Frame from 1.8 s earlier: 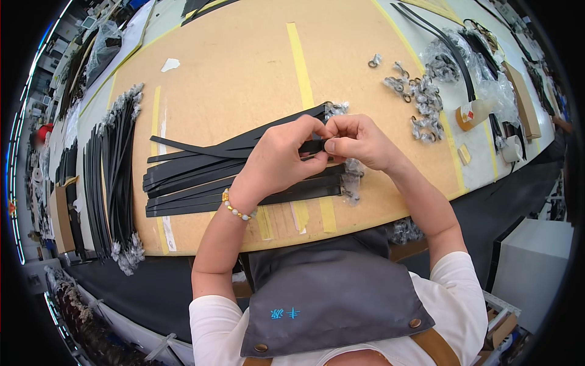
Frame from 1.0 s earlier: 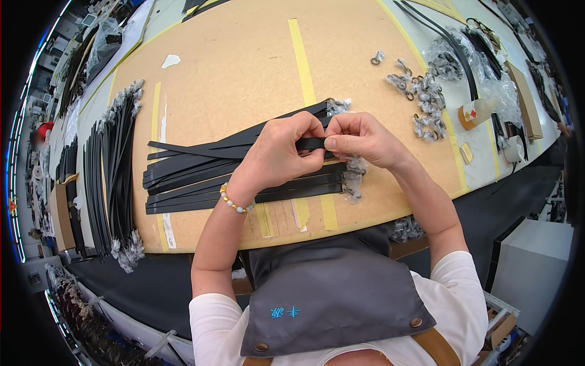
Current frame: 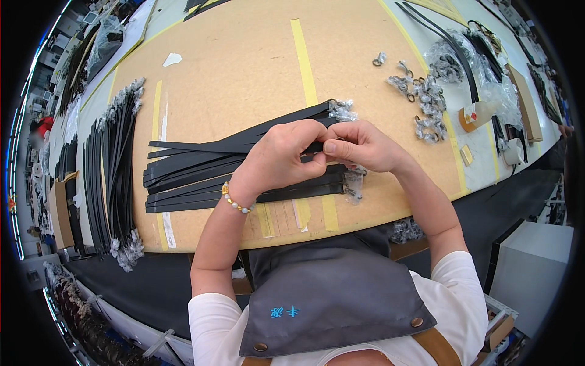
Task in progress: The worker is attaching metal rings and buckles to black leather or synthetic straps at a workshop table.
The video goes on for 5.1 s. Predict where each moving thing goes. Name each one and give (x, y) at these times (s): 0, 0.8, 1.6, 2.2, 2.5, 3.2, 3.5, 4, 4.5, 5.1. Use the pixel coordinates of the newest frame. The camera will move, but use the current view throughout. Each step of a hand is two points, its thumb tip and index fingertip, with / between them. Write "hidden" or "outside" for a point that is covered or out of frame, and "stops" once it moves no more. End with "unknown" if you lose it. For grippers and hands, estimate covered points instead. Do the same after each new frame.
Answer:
bundle of black straps: (238, 168) (238, 168) (214, 179) (230, 207) (241, 203) (243, 204) (284, 183) (324, 161) (348, 153) (335, 146)
black strap: (242, 148) (224, 152) hidden hidden hidden hidden hidden hidden hidden hidden
left hand: (321, 153)/(322, 142) (314, 154)/(307, 138) (196, 145)/(195, 143) (208, 240)/(202, 233) (220, 253)/(225, 252) (254, 258)/(273, 238) (307, 203)/(323, 202) (362, 208)/(337, 233) (353, 165)/(345, 172) (285, 104)/(284, 85)
right hand: (326, 145)/(331, 155) (330, 140)/(332, 153) (254, 190)/(245, 147) (240, 191)/(218, 164) (242, 195)/(218, 174) (305, 151)/(295, 152) (290, 179)/(278, 194) (330, 171)/(317, 176) (347, 194)/(337, 191) (367, 182)/(356, 179)

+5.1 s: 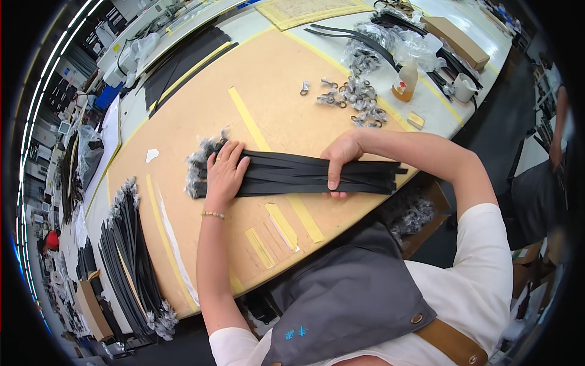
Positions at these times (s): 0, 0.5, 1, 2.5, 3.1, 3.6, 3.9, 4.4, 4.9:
bundle of black straps: (292, 174) (235, 200) (243, 198) (236, 195) (214, 194) (211, 188) stops
black strap: hidden hidden hidden hidden hidden (219, 209) (218, 211) (208, 217) (214, 216)
wrapped metal ring clasp: hidden hidden hidden hidden (331, 124) (331, 124) (303, 153) (266, 164) (270, 164)
handful of wrapped metal clasps: (365, 59) (365, 59) (363, 62) (353, 99) stops
left hand: (246, 160)/(242, 146) (194, 216)/(181, 209) (195, 217)/(181, 207) (246, 204)/(233, 181) (242, 194)/(231, 175) (267, 180)/(260, 178) (268, 179)/(264, 178) (258, 180)/(252, 172) (260, 179)/(254, 174)
right hand: (331, 189)/(324, 192) (270, 191)/(269, 192) (350, 67)/(358, 59) (314, 145)/(309, 138) (284, 142)/(282, 137) (334, 120)/(332, 119) (304, 154)/(301, 145) (268, 162)/(268, 154) (275, 170)/(268, 159)

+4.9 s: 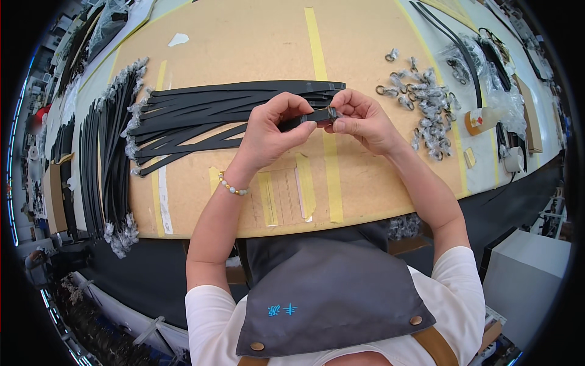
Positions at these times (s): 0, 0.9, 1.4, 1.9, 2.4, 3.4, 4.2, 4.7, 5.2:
black strap: (232, 143) (236, 144) (236, 154) (235, 156) (234, 157) (236, 153) (238, 161) (242, 157) (242, 157)
wrapped metal ring clasp: (335, 116) (333, 139) (336, 150) (337, 151) (336, 152) (339, 153) (346, 169) (351, 170) (351, 170)
wrapped metal ring clasp: hidden (376, 121) (376, 121) (376, 121) (376, 121) (376, 121) (376, 121) (369, 124) (352, 125)
left hand: (312, 125)/(307, 115) (318, 145)/(315, 138) (319, 149)/(311, 136) (316, 150)/(309, 140) (316, 151)/(309, 141) (301, 148)/(315, 129) (323, 162)/(316, 169) (303, 123)/(300, 114) (306, 120)/(302, 110)
right hand: (334, 124)/(330, 107) (331, 137)/(324, 136) (324, 142)/(327, 146) (323, 142)/(329, 147) (321, 145)/(328, 148) (323, 147)/(329, 149) (326, 167)/(335, 171) (375, 127)/(374, 118) (349, 119)/(344, 119)

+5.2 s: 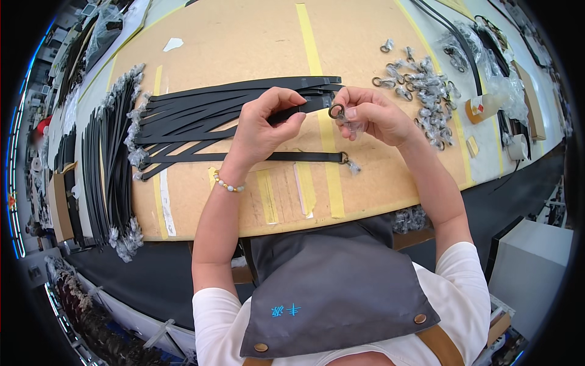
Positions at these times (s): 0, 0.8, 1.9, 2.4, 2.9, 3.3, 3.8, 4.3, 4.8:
black strap: (233, 133) (236, 139) (237, 151) stops
wrapped metal ring clasp: (346, 116) (329, 125) (328, 138) (328, 140) (328, 142) (329, 143) (330, 143) (342, 158) (348, 159)
left hand: (302, 115)/(297, 105) (314, 131)/(310, 120) (317, 144)/(310, 132) (315, 146)/(309, 135) (315, 146)/(309, 136) (317, 146)/(311, 136) (316, 148)/(313, 140) (320, 157)/(310, 142) (312, 164)/(296, 150)
right hand: (345, 111)/(340, 112) (337, 116)/(329, 116) (324, 135)/(327, 139) (322, 137)/(328, 141) (321, 139)/(326, 143) (320, 139)/(324, 144) (321, 139)/(327, 148) (322, 145)/(335, 158) (330, 142)/(329, 158)

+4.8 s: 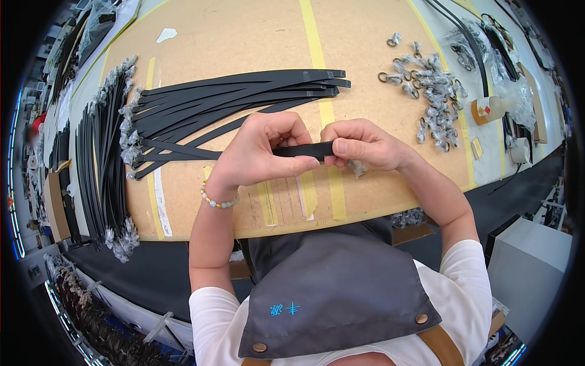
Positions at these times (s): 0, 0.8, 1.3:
black strap: (233, 156) (237, 143) (237, 143)
black strap: (233, 124) (236, 143) (242, 143)
wrapped metal ring clasp: (389, 79) (389, 79) (364, 84)
left hand: (315, 168)/(297, 152) (297, 129)/(290, 119) (308, 127)/(301, 119)
right hand: (335, 145)/(333, 161) (334, 121)/(343, 122) (368, 87)/(365, 77)

